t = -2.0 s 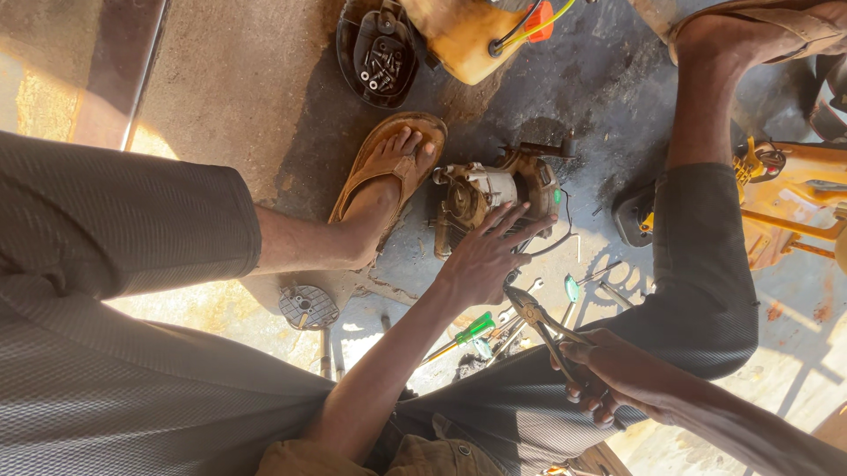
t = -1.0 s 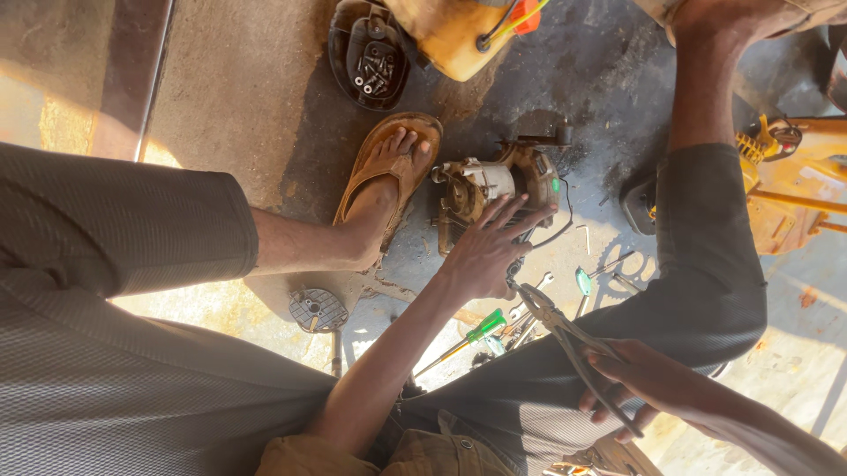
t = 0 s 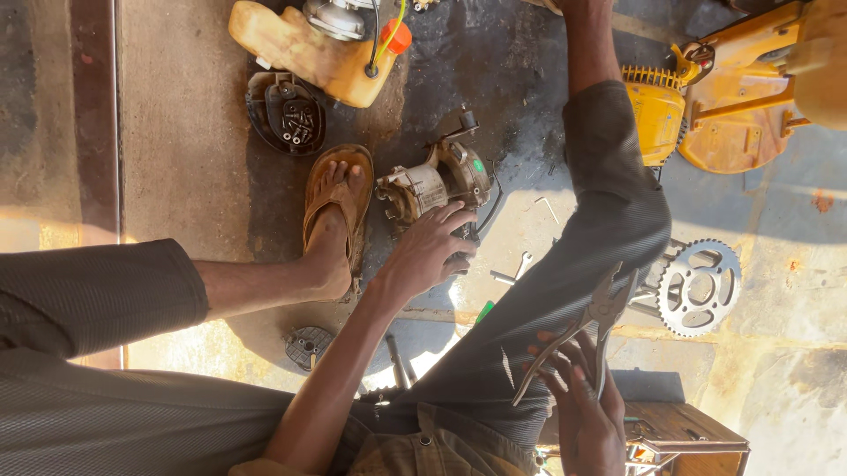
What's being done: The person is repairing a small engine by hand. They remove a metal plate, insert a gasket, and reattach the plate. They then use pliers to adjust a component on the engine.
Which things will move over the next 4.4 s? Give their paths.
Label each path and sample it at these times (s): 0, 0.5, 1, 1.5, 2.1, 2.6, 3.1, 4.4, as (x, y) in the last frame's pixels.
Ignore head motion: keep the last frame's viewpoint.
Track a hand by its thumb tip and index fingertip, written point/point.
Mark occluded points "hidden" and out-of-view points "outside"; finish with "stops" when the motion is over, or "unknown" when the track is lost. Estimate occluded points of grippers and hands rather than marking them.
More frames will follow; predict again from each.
metal pliers: (592, 325) (613, 339) hidden hidden hidden hidden hidden hidden
small engine block: (434, 194) (434, 194) (431, 195) (430, 196) (425, 164) stops
small metal carburetor: (459, 257) hidden hidden hidden (438, 216) (445, 216) (447, 215) (459, 217)
left hand: (458, 269)/(471, 256) (451, 261)/(462, 260) (448, 262)/(456, 240) (440, 262)/(451, 249) (438, 227)/(437, 200) (447, 232)/(447, 199) (445, 233)/(454, 196) (464, 231)/(474, 201)
right hand: (580, 365)/(572, 325) (595, 355)/(589, 336) (502, 363)/(487, 356) (483, 347)/(473, 341) (498, 333)/(495, 326) (500, 238)/(501, 225) (458, 224)/(466, 222) (449, 239)/(472, 205)

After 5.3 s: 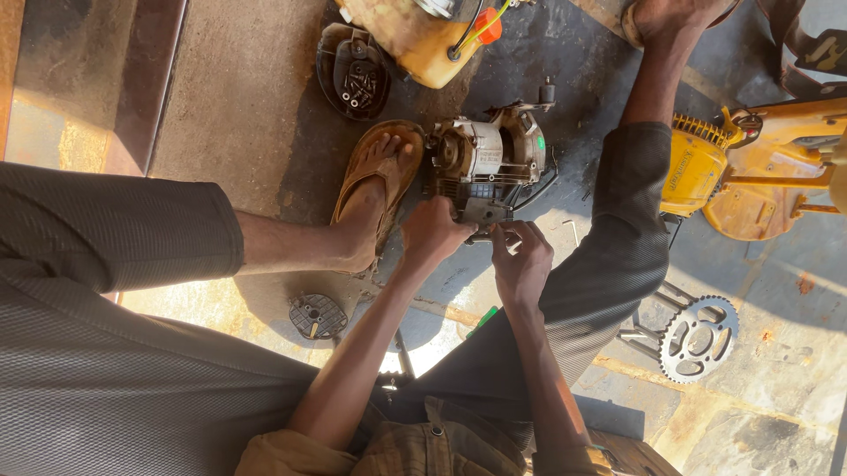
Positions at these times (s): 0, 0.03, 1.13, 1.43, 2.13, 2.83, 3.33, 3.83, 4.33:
small engine block: (490, 165) (489, 165) (489, 163) (489, 163) (489, 163) (486, 167) (489, 168) (491, 177) (510, 191)
flat grey metal plate with holes: (484, 212) (484, 212) (488, 211) (491, 212) (507, 215) (313, 146) (318, 151) stops
small metal carburetor: hidden hidden (461, 221) (462, 217) (469, 218) (382, 201) (319, 188) stops
left hand: (472, 226)/(452, 226) (473, 225)/(453, 226) (477, 225)/(468, 220) (480, 228)/(468, 217) (498, 236)/(487, 222) (323, 156)/(326, 174) (379, 168)/(363, 153) (448, 193)/(437, 206) (495, 195)/(468, 173)
right hand: (496, 227)/(498, 225) (497, 227)/(499, 225) (498, 225)/(500, 226) (521, 213)/(509, 211) (526, 218)/(520, 214) (498, 225)/(499, 219) (493, 220)/(496, 222) (512, 223)/(504, 220) (502, 260)/(494, 258)

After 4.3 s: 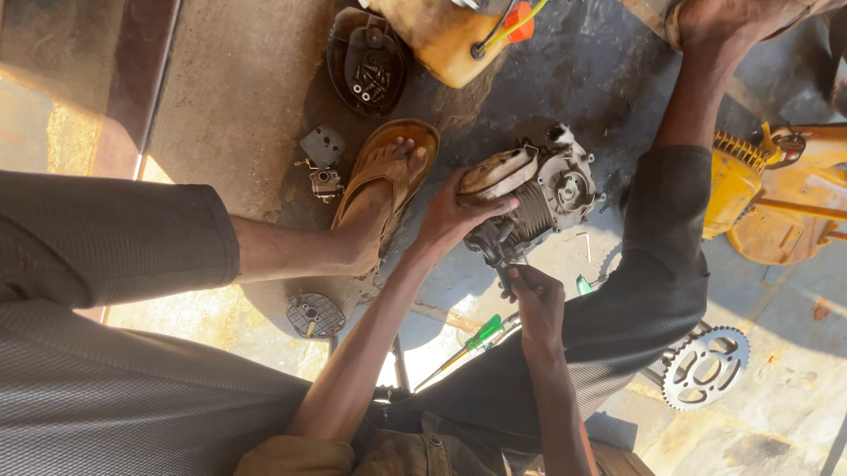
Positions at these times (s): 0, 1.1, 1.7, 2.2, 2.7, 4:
small engine block: (527, 201) (505, 212) (506, 211) (529, 209) (537, 221) (508, 203)
left hand: (510, 207)/(483, 176) (481, 237)/(474, 162) (483, 231)/(479, 159) (522, 224)/(506, 165) (524, 241)/(530, 156) (485, 217)/(493, 149)
right hand: (510, 271)/(502, 268) (427, 291)/(441, 253) (429, 288)/(440, 251) (455, 282)/(453, 257) (437, 278)/(449, 240) (431, 277)/(431, 255)

